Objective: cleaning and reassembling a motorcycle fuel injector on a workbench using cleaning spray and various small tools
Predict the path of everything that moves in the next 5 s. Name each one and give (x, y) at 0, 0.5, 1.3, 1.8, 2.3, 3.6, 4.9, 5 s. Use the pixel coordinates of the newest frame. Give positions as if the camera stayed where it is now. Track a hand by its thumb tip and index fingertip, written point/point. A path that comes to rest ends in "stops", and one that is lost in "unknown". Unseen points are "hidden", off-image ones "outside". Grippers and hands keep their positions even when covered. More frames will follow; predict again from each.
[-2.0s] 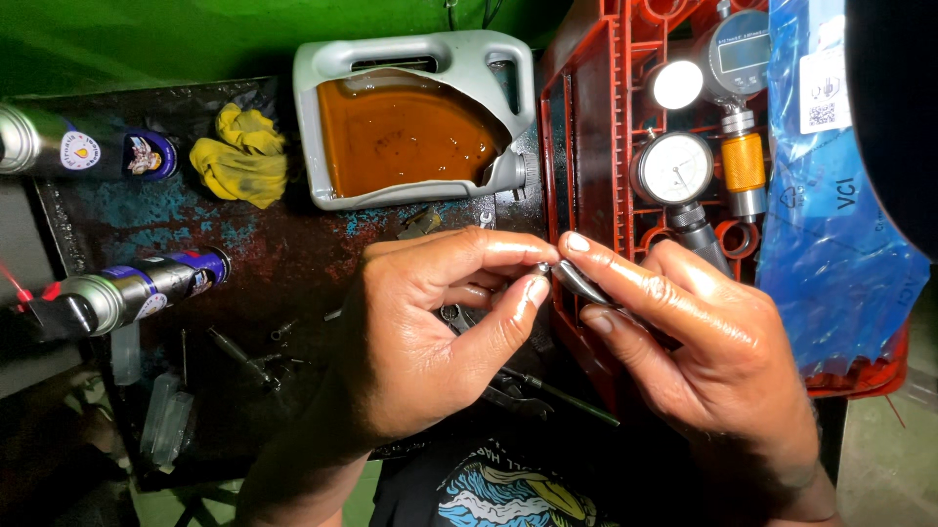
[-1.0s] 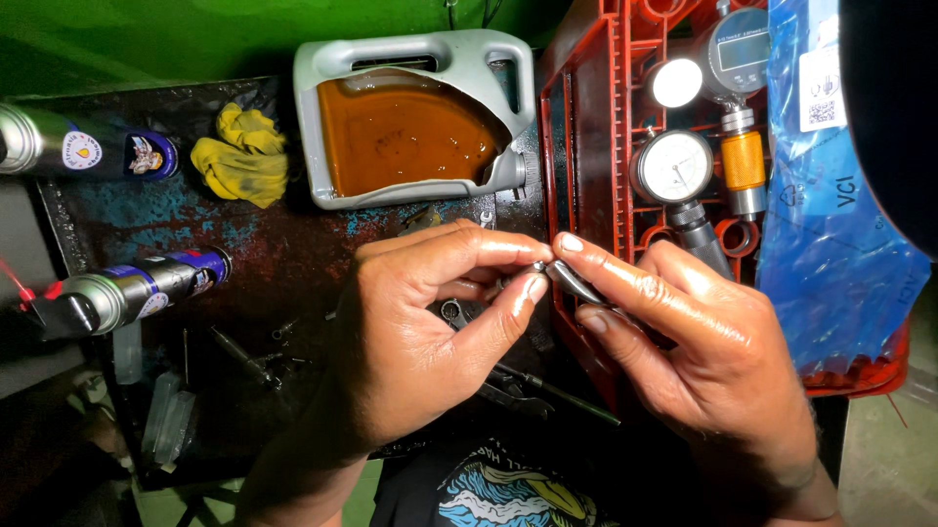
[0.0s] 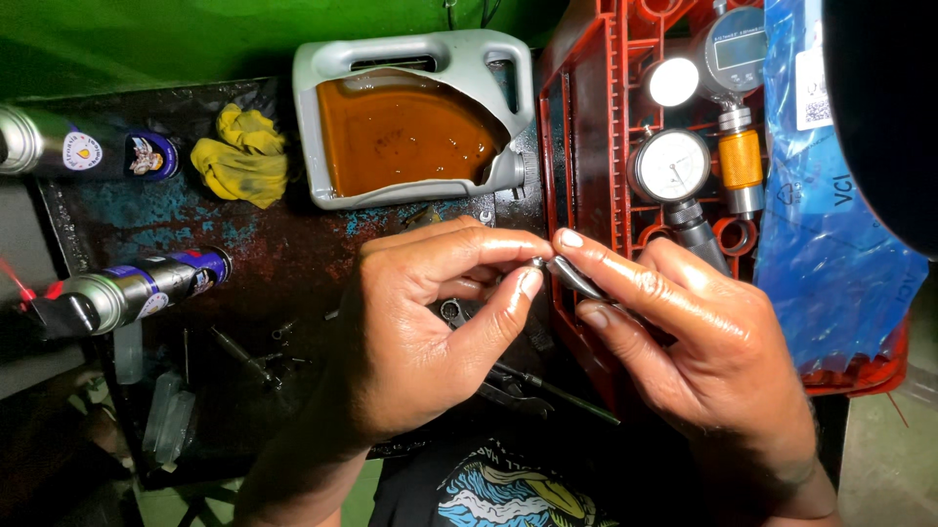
metal nail clipper: (580, 281) (581, 281) (581, 282) (580, 289) (529, 380) (562, 361) (540, 330) (539, 331)
small metal injector valve rod: (535, 263) (537, 263) (538, 265) (535, 272) (426, 364) hidden hidden hidden
left hand: (537, 272)/(555, 253) (540, 274)/(556, 254) (541, 275)/(554, 257) (535, 284)/(551, 264) (484, 367)/(481, 372) (526, 317)/(529, 301) (498, 326)/(511, 303) (498, 327)/(511, 303)
right hand: (589, 309)/(572, 232) (587, 311)/(573, 231) (586, 311)/(575, 235) (586, 316)/(572, 242) (536, 404)/(510, 332) (562, 376)/(556, 361) (560, 356)/(558, 317) (562, 357)/(557, 319)

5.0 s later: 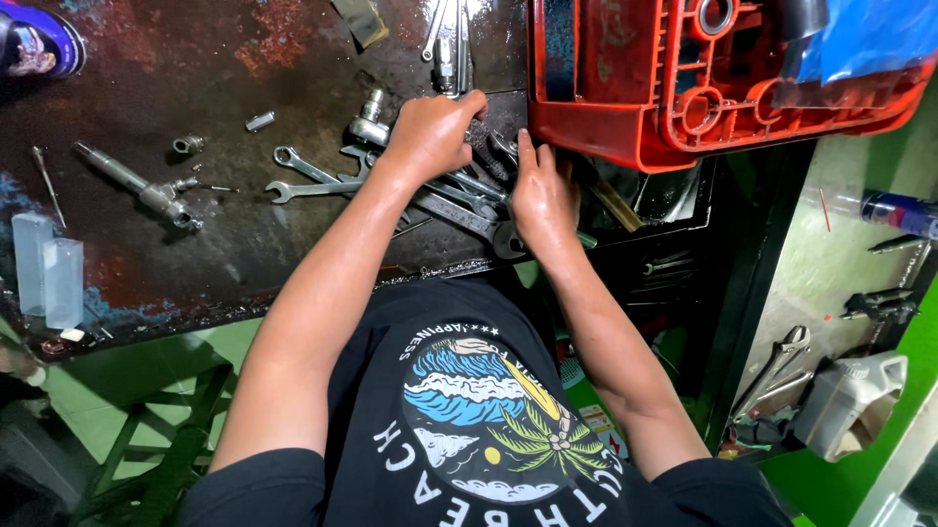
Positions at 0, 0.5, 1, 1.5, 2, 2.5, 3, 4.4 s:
metal nail clipper: (507, 149) (504, 150) (504, 147) (525, 137) (540, 143) (522, 193) (519, 184) (510, 150)
small metal injector valve rod: hidden hidden hidden hidden (456, 114) (442, 145) (423, 135) hidden
left hand: (462, 146)/(476, 114) (462, 145)/(477, 115) (461, 144)/(476, 114) (467, 140)/(480, 111) (496, 111)/(505, 100) (500, 157)/(512, 151) (481, 136)/(489, 133) (459, 135)/(481, 108)
right hand: (533, 176)/(527, 134) (525, 169)/(524, 164) (528, 167)/(524, 152) (527, 157)/(531, 159) (530, 163)/(526, 163) (509, 210)/(495, 198) (519, 213)/(502, 171) (531, 179)/(534, 136)

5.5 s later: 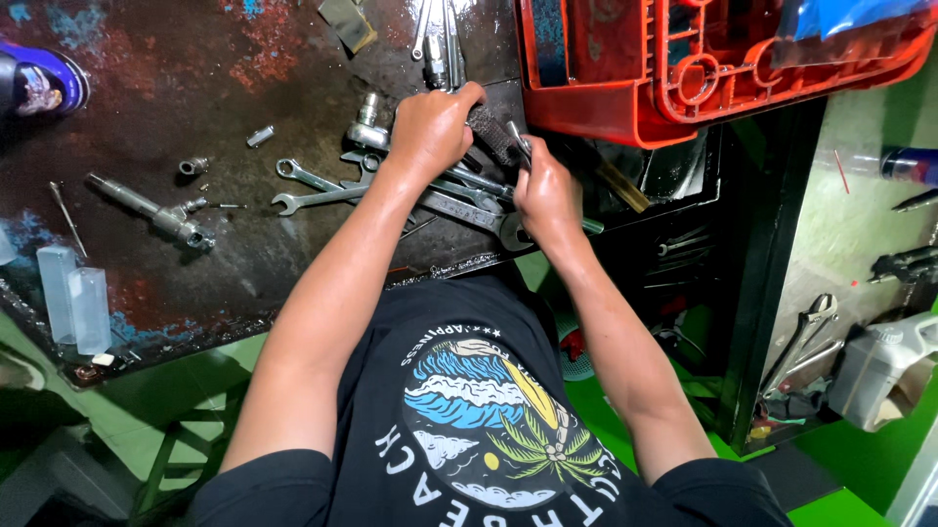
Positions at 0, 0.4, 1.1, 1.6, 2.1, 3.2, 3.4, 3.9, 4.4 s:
metal nail clipper: (520, 146) (542, 161) (630, 87) outside outside outside outside outside outside
small metal injector valve rod: hidden (449, 149) (514, 104) outside outside outside outside outside outside
left hand: (460, 125)/(476, 99) (506, 149)/(516, 119) (633, 48)/(615, 26) outside outside outside outside outside outside
right hand: (526, 176)/(522, 141) (535, 182)/(506, 158) (608, 133)/(572, 79) outside outside outside outside outside outside

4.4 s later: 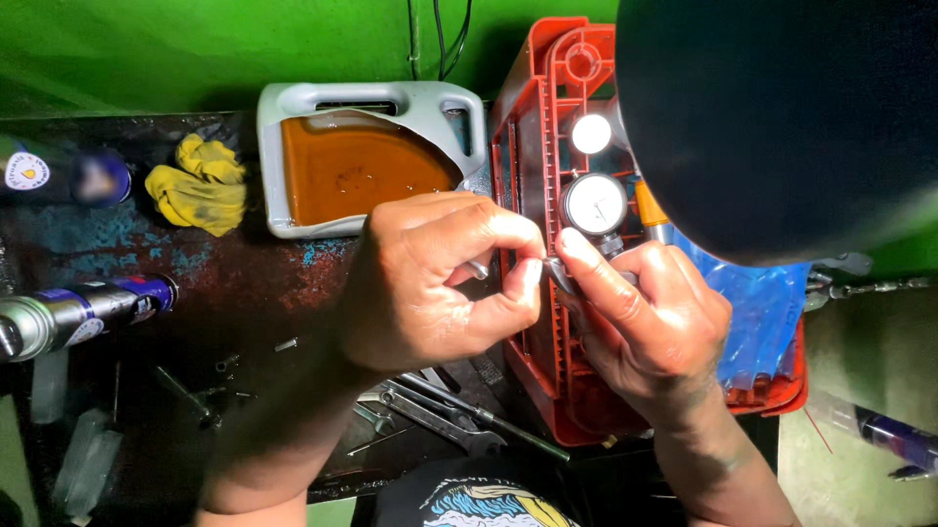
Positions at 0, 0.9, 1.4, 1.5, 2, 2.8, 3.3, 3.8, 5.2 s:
small metal injector valve rod: (476, 269) (456, 277) (514, 245) (518, 250) (524, 263) (515, 273) stops
left hand: (530, 264)/(532, 263) (543, 282)/(519, 264) (514, 263)/(535, 234) (523, 271)/(532, 239) (523, 281)/(540, 256) (513, 293)/(529, 266) (511, 293)/(527, 267) (512, 294)/(528, 268) (514, 297)/(522, 272)
right hand: (570, 282)/(569, 240) (570, 283)/(575, 232) (583, 309)/(568, 237) (580, 306)/(561, 231) (580, 315)/(558, 237) (573, 323)/(551, 244) (573, 325)/(549, 245) (567, 325)/(547, 243) (566, 328)/(540, 247)

